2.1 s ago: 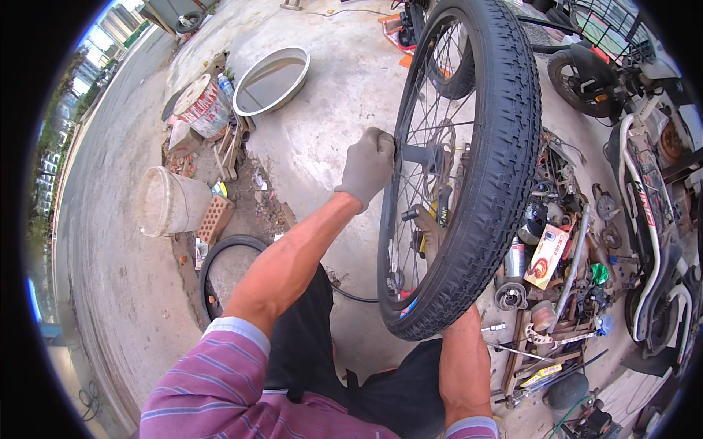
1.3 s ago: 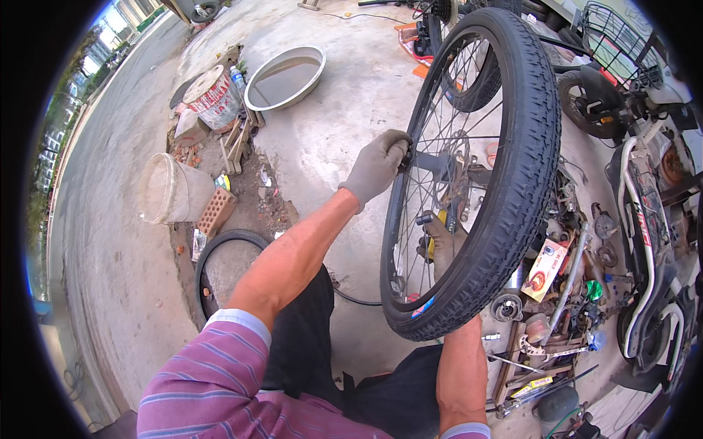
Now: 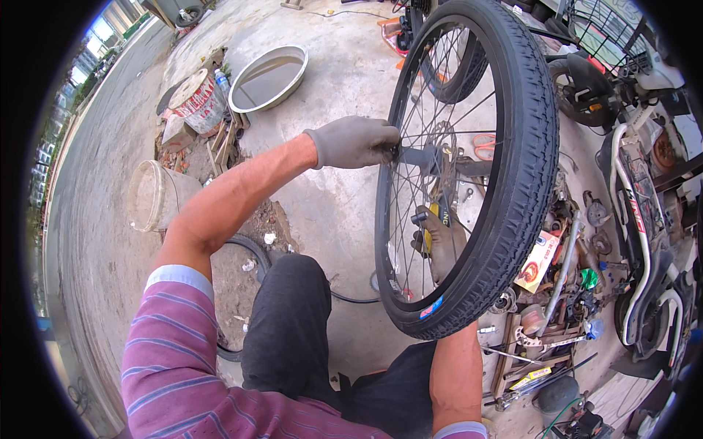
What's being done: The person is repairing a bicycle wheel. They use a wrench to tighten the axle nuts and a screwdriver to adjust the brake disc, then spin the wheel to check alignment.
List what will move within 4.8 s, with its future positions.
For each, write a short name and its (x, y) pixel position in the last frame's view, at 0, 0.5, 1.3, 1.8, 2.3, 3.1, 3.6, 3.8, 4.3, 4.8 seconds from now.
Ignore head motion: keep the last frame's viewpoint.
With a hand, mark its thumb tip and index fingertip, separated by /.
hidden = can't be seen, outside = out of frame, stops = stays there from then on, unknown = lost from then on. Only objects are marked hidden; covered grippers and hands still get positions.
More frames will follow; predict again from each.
bicycle wheel with black tire and brake disc: (453, 165) (447, 175) (423, 173) (425, 173) (439, 171) (457, 164) (390, 152) (395, 145) (393, 145) (451, 177)
yellow and black pliers: (435, 209) (437, 205) hidden hidden hidden (438, 208) (432, 184) (433, 184) (432, 182) (425, 185)
small dark axle nut: (392, 151) (385, 153) hidden hidden (374, 148) (372, 191) hidden hidden hidden hidden
left hand: (387, 162)/(389, 146) (387, 159)/(381, 149) (379, 141)/(382, 138) (381, 142)/(382, 144) (370, 147)/(369, 145) (366, 178)/(362, 170) (364, 149)/(369, 135) (361, 151)/(367, 137) (347, 130)/(355, 130) (621, 161)/(600, 119)
right hand: (423, 215)/(428, 209) (425, 205)/(426, 198) (412, 204)/(433, 202) (413, 205)/(434, 203) (427, 205)/(425, 203) (428, 226)/(429, 225) (409, 205)/(419, 207) (410, 205)/(417, 205) (408, 205)/(414, 205) (403, 202)/(416, 199)

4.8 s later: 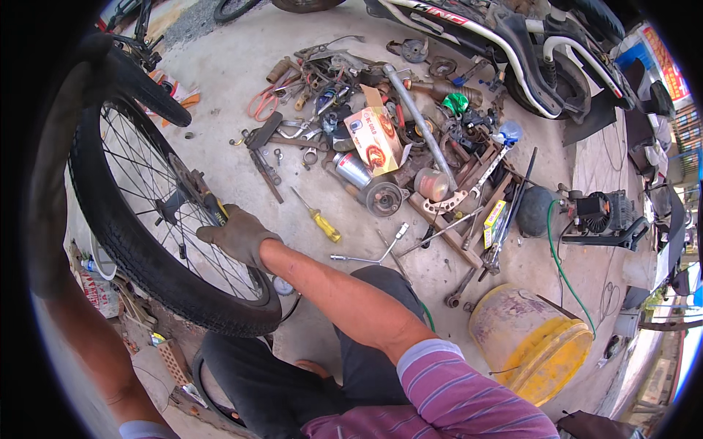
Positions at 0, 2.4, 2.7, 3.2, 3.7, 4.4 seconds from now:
bicycle wheel with black tire and brake disc: (170, 206) (157, 197) (121, 228) (116, 274) (108, 244) (106, 258)
yellow and black pliers: (213, 203) (324, 215) (324, 215) (324, 215) (325, 210) (242, 222)
silver open-ended wrench: hidden hidden (394, 69) (170, 193) (146, 22) (108, 37)
left hand: (158, 60)/(160, 47) (73, 178)/(84, 156) (86, 217)/(85, 144) (112, 175)/(116, 134) (86, 128)/(96, 126) (74, 128)/(83, 121)
right hand: (204, 236)/(223, 215) (469, 101)/(471, 104) (397, 45)/(391, 50) (122, 148)/(137, 165) (335, 233)/(348, 206) (256, 237)/(243, 234)

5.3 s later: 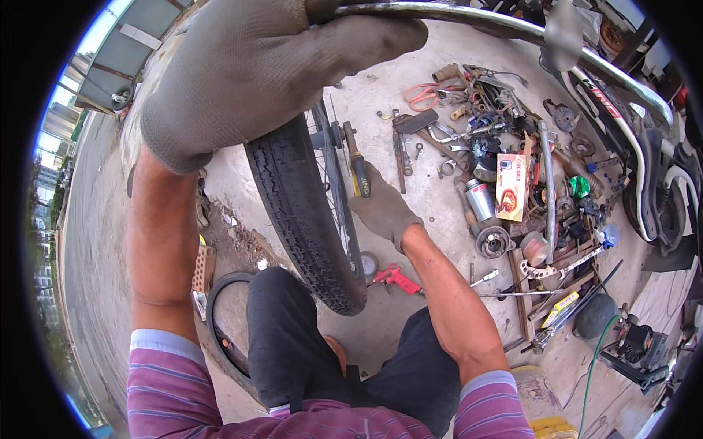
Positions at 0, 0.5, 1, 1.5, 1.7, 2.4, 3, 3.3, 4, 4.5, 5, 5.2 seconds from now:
bicycle wheel with black tire and brake disc: (305, 170) (338, 183) (365, 141) (388, 132) (386, 134) (387, 131) (387, 132) (390, 133) (394, 136) (397, 140) (277, 171) (264, 185)
yellow and black pliers: (358, 167) (371, 178) (384, 189) (388, 188) (390, 190) (391, 193) (393, 193) (392, 194) (391, 198) (389, 185) (343, 178) (329, 193)
silver open-ended wrench: (516, 30) (551, 56) hidden (279, 178) (304, 189) (318, 169) (314, 152) (318, 156) (328, 161) (328, 159) hidden hidden
left hand: (400, 46)/(387, 39) (450, 52)/(412, 55) outside (275, 193)/(289, 186) (295, 203)/(305, 204) (309, 173)/(318, 188) (308, 156)/(307, 161) (316, 156)/(315, 163) (325, 160)/(327, 168) (323, 160)/(331, 164) (286, 166)/(296, 163) (271, 168)/(284, 168)
right hand: (358, 202)/(367, 165) (363, 198)/(371, 161) (371, 189)/(378, 183) (380, 188)/(381, 191) (383, 187)/(384, 190) (386, 190)/(388, 193) (390, 190)/(391, 193) (389, 190)/(389, 197) (387, 195)/(388, 202) (372, 196)/(380, 198) (327, 204)/(353, 194) (313, 218)/(340, 201)

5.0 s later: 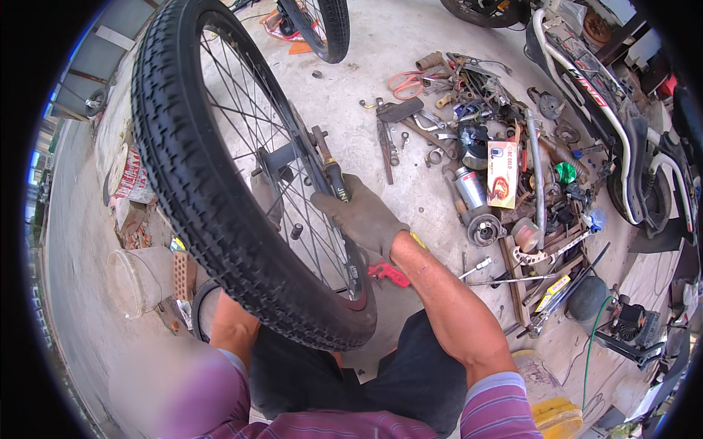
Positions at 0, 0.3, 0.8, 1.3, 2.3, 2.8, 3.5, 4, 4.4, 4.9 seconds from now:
bicycle wheel with black tire and brake disc: (258, 167) (245, 182) (253, 178) (261, 172) (266, 165) (260, 164) (261, 163) (257, 163) (275, 155) (257, 158)
yellow and black pliers: (332, 170) (317, 187) (333, 192) (342, 188) (345, 184) (339, 182) (339, 184) (330, 187) (331, 194) (362, 202)
left hand: (267, 160)/(277, 157) (252, 164)/(264, 163) (267, 160)/(282, 162) (275, 159)/(290, 163) (277, 160)/(293, 166) (271, 161)/(288, 167) (276, 157)/(292, 167) (266, 154)/(285, 167) (267, 154)/(286, 156) (268, 157)/(287, 155)
right hand: (316, 200)/(341, 187) (302, 215)/(328, 195) (339, 227)/(348, 176) (343, 227)/(351, 169) (347, 218)/(353, 170) (337, 217)/(347, 165) (339, 218)/(349, 166) (333, 220)/(346, 166) (337, 225)/(347, 178) (310, 209)/(326, 166)

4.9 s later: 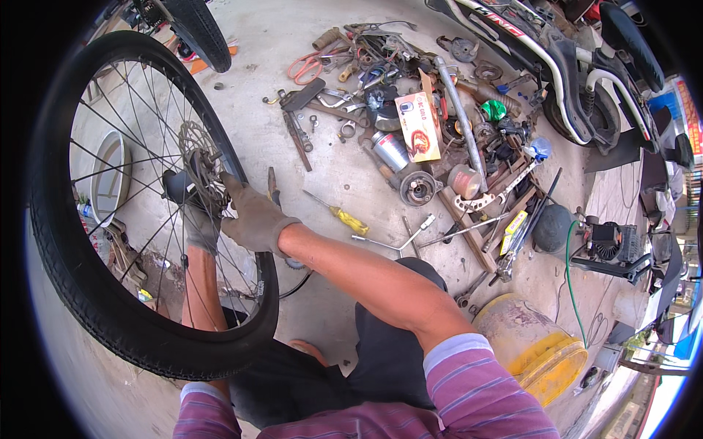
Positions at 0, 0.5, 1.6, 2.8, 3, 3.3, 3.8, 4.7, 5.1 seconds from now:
bicycle wheel with black tire and brake disc: (174, 189) (178, 183) (169, 194) (161, 196) (159, 194) (157, 197) (158, 197) (159, 201) (159, 204)
orange and white cardboard box: (417, 126) (417, 126) (417, 126) (432, 110) (483, 109) (528, 147) (504, 140) (507, 147) (507, 147)
right hand: (229, 222)/(235, 175) (212, 224)/(232, 160) (207, 216)/(220, 161) (426, 140)/(448, 104) (479, 133)/(509, 108) (531, 150)/(555, 150) (507, 139)/(529, 138) (380, 154)/(397, 135) (375, 120)/(397, 119)

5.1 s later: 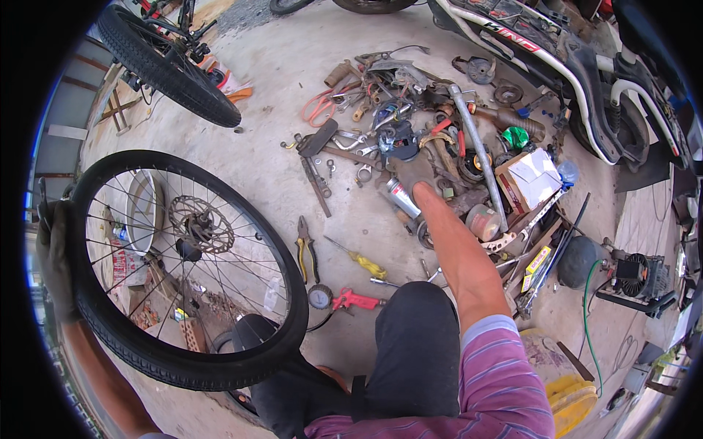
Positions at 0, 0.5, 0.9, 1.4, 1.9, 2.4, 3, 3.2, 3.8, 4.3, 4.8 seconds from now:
bicycle wheel with black tire and brake disc: (189, 252) (190, 249) (188, 253) (190, 254) (186, 259) (164, 269) (174, 264) (174, 264) (174, 263) (181, 261) (180, 262)
silver open-ended wrench: (44, 203) (45, 187) (42, 205) (39, 223) (41, 235) (46, 236) (54, 242) (54, 245) (55, 251) stops
black and white rounded plastic device: (399, 142) (369, 126) (353, 127) (326, 197) stops
small dark wrench: (321, 181) (321, 181) (321, 181) (324, 197) (220, 240) (242, 222) (220, 218) (216, 218) (220, 221) hidden hidden
left hand: (57, 231)/(59, 208) (56, 219)/(57, 192) (53, 232)/(55, 208) (55, 238)/(57, 217) (63, 232)/(71, 226) (65, 237)/(76, 228) (70, 249)/(77, 237) (68, 252)/(75, 240) (69, 258)/(77, 240) (68, 250)/(75, 241) (68, 251)/(75, 240)
right hand: (391, 160)/(415, 155) (361, 149)/(386, 123) (341, 166)/(353, 132) (316, 211)/(321, 197) (225, 244)/(231, 242) (236, 235)/(248, 222) (216, 220)/(226, 219) (213, 217)/(225, 214) (216, 222)/(227, 220) (214, 217)/(228, 218) (215, 214)/(229, 219)

